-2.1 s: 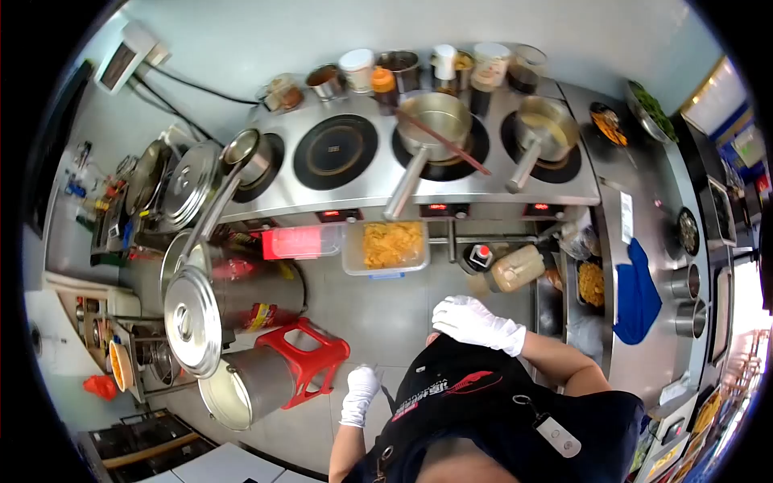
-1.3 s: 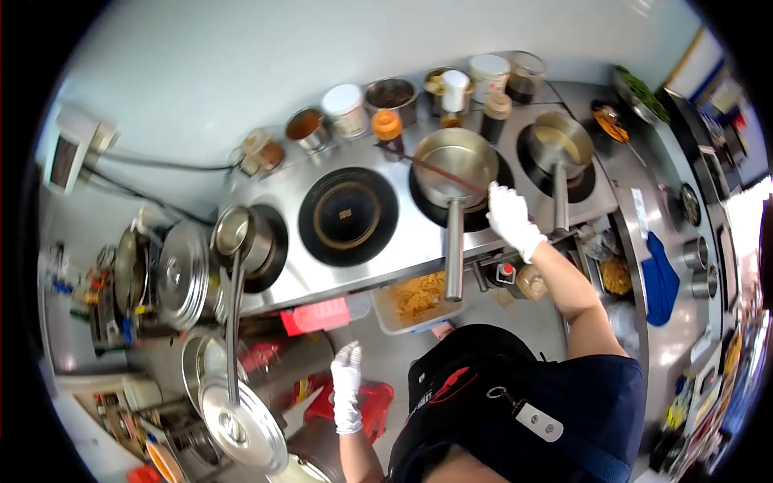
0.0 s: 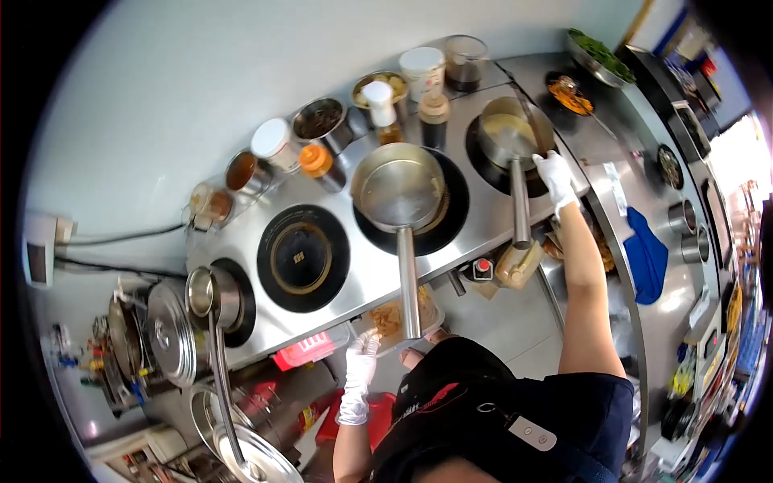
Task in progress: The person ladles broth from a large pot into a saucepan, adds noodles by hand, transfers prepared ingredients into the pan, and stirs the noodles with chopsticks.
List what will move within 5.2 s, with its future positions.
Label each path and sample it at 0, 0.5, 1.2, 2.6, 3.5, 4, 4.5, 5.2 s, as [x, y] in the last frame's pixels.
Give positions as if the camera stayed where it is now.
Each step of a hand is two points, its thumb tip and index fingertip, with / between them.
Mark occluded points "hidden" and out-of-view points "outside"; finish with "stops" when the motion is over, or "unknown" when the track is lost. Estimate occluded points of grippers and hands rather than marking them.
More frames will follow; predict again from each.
dark red-brown long chopsticks: [525, 109] [469, 140] stops
wide steel saucepan with long handle: [399, 190] [399, 190] [376, 228] [250, 289] [256, 255] stops
steel saucepan with long handle: [215, 297] [215, 297] [206, 303] [191, 319] [198, 317] [213, 304] stops
long-handled steel ladle: [202, 291] [202, 291] [202, 291] [202, 291] [202, 291] [200, 299] [175, 270] [175, 278]
round steel stockpot lid: [168, 333] [168, 333] [168, 333] [168, 333] [168, 333] [168, 333] [170, 335] [162, 350]
left hand: [376, 338]/[377, 330] [285, 414]/[287, 408] [220, 408]/[228, 403] [282, 355]/[295, 354] [216, 404]/[220, 395] [191, 375]/[191, 372] [162, 336]/[164, 338] [151, 354]/[152, 356]
right hand: [536, 156]/[547, 155] [478, 136]/[481, 121] [377, 329]/[380, 328] [286, 381]/[297, 356] [229, 409]/[233, 415] [240, 394]/[247, 389] [179, 375]/[193, 360] [171, 346]/[183, 334]

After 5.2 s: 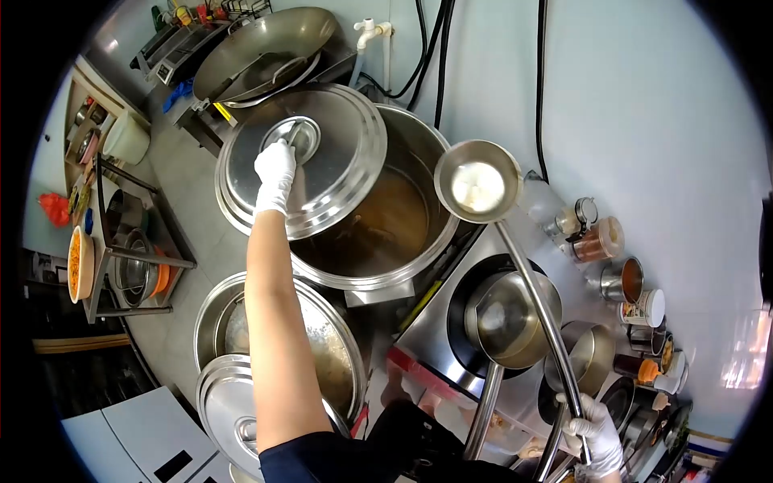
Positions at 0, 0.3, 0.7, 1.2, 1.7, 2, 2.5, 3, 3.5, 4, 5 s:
long-handled steel ladle: [478, 182] [392, 191] [384, 213] [379, 206] [374, 198] [381, 182] [411, 198] [467, 237] [608, 359] [599, 369] [615, 335]
left hand: [292, 148]/[285, 149] [295, 147]/[283, 133] [267, 239]/[260, 216] [239, 272]/[232, 250] [262, 293]/[257, 272] [282, 323]/[277, 301] [339, 406]/[336, 383] outside/[406, 469] outside outside/[525, 472] [489, 422]/[487, 397]
right hand: [571, 423]/[562, 400] [526, 341]/[519, 302] [415, 245]/[412, 244] [410, 239]/[410, 246] [411, 249]/[413, 257] [472, 300]/[477, 304] [554, 392]/[552, 393] outside/[596, 476] outside outside outside

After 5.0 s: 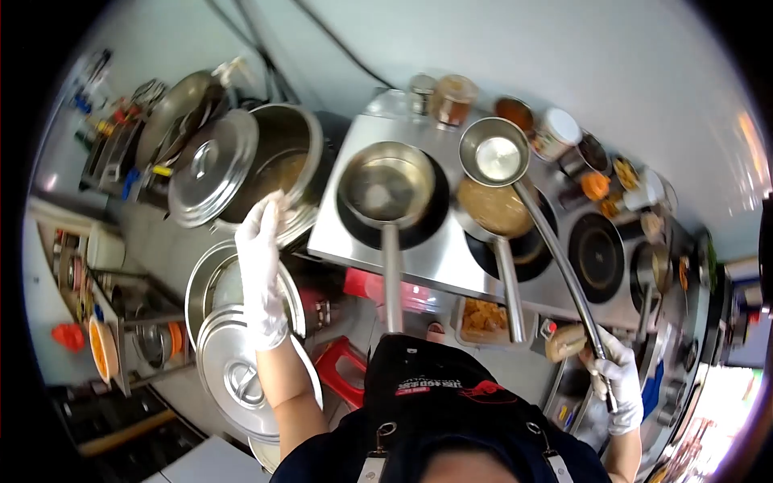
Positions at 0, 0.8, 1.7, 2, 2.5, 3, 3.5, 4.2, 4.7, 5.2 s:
long-handled steel ladle: [494, 152] [286, 163] [282, 165] [275, 166] [289, 136] [486, 160] [545, 183] [551, 198] [493, 145] [382, 179]
left hand: [274, 202]/[279, 194] [153, 189]/[158, 186] [161, 192]/[166, 191] [167, 194]/[171, 193] [185, 212]/[189, 211] [391, 271]/[390, 267] [525, 300]/[517, 293] [536, 307]/[525, 298] [539, 316]/[529, 300] [253, 173]/[249, 171]
right hand: [595, 362]/[592, 328] [301, 162]/[303, 163] [296, 155]/[298, 157] [315, 148]/[311, 154] [454, 190]/[428, 182] [636, 376]/[632, 336] [623, 382]/[629, 346] [593, 395]/[607, 369] [594, 373]/[587, 343] [511, 317]/[499, 298]

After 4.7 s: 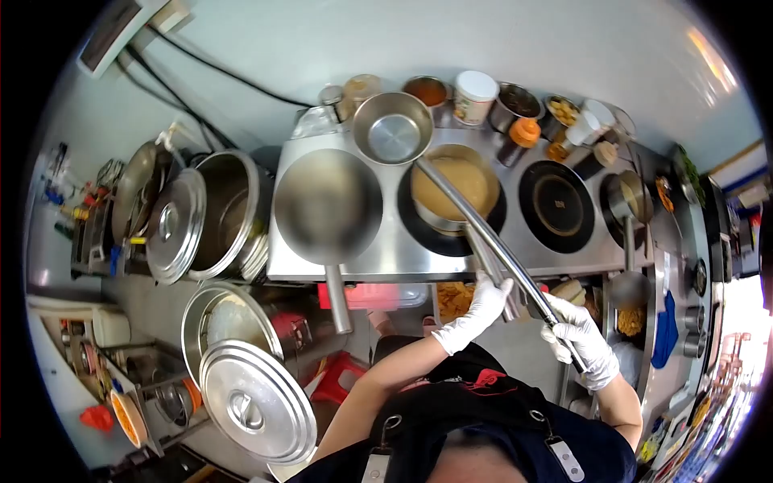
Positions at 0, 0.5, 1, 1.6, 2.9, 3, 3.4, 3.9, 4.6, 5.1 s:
long-handled steel ladle: [393, 128] [309, 194] [305, 187] [305, 187] [305, 187] [309, 183] [317, 188] [314, 188] [317, 181] [317, 181]
round steel stockpot lid: [175, 225] [175, 225] [178, 224] [211, 210] stops
left hand: [502, 282]/[488, 268] [203, 222]/[200, 221] [177, 224]/[165, 228] [218, 212]/[196, 205] [370, 375]/[365, 357] [378, 368]/[397, 352] [388, 339]/[419, 318] [289, 378]/[319, 350] [327, 319]/[333, 315] [294, 321]/[301, 319]
right hand: [555, 329]/[542, 297] [427, 289]/[422, 273] [515, 250]/[511, 258] [544, 260]/[538, 264] [447, 278]/[447, 283] [447, 278]/[448, 283] [439, 280]/[439, 284] [464, 301]/[461, 302] [478, 306]/[470, 308] [512, 300]/[494, 302]

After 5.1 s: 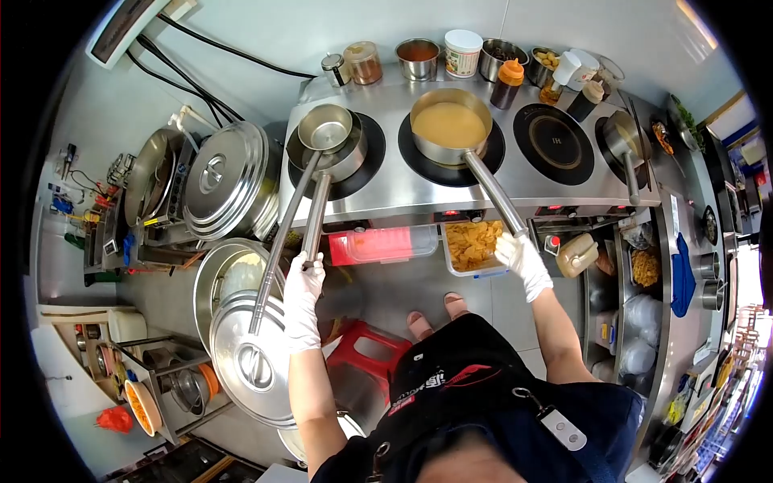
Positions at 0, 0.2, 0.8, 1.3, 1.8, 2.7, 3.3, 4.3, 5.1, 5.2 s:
bunch of white rice noodles: hidden hidden hidden hidden hidden [333, 413] [299, 469] outside [307, 470] [300, 481]
left hand: [302, 251]/[309, 251] [300, 254]/[318, 261] [368, 318]/[379, 314] [408, 392]/[416, 386] [338, 447]/[336, 445] [340, 414]/[340, 414] [302, 468]/[301, 467] outside [300, 475]/[299, 476] outside
right hand: [521, 229]/[503, 234] [524, 197]/[502, 206] [493, 214]/[492, 214] [482, 213]/[474, 218] [457, 319]/[454, 329] [408, 370]/[412, 375] [398, 374]/[402, 379] [415, 360]/[417, 365] [422, 366]/[424, 371] [422, 366]/[425, 371]

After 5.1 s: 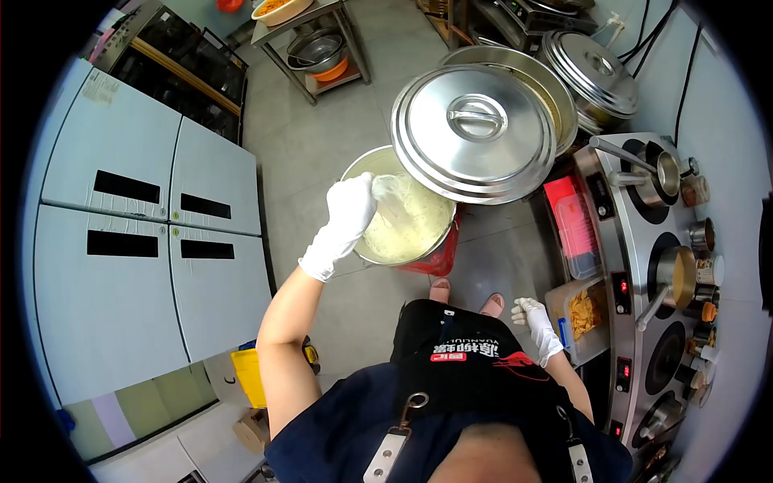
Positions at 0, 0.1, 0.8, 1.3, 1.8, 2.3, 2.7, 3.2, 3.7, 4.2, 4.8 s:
bunch of white rice noodles: [385, 197] [381, 190] [278, 75] [269, 72] [354, 178] [353, 162] [283, 104] [294, 132] [452, 125] [762, 273] [742, 295]
right hand: [523, 299]/[516, 302] [521, 298]/[514, 302] [465, 229]/[476, 186] [326, 161]/[330, 160] [368, 176]/[372, 178] [390, 163]/[393, 146] [370, 206]/[394, 138] [373, 157]/[370, 165] [470, 81]/[459, 102] unknown

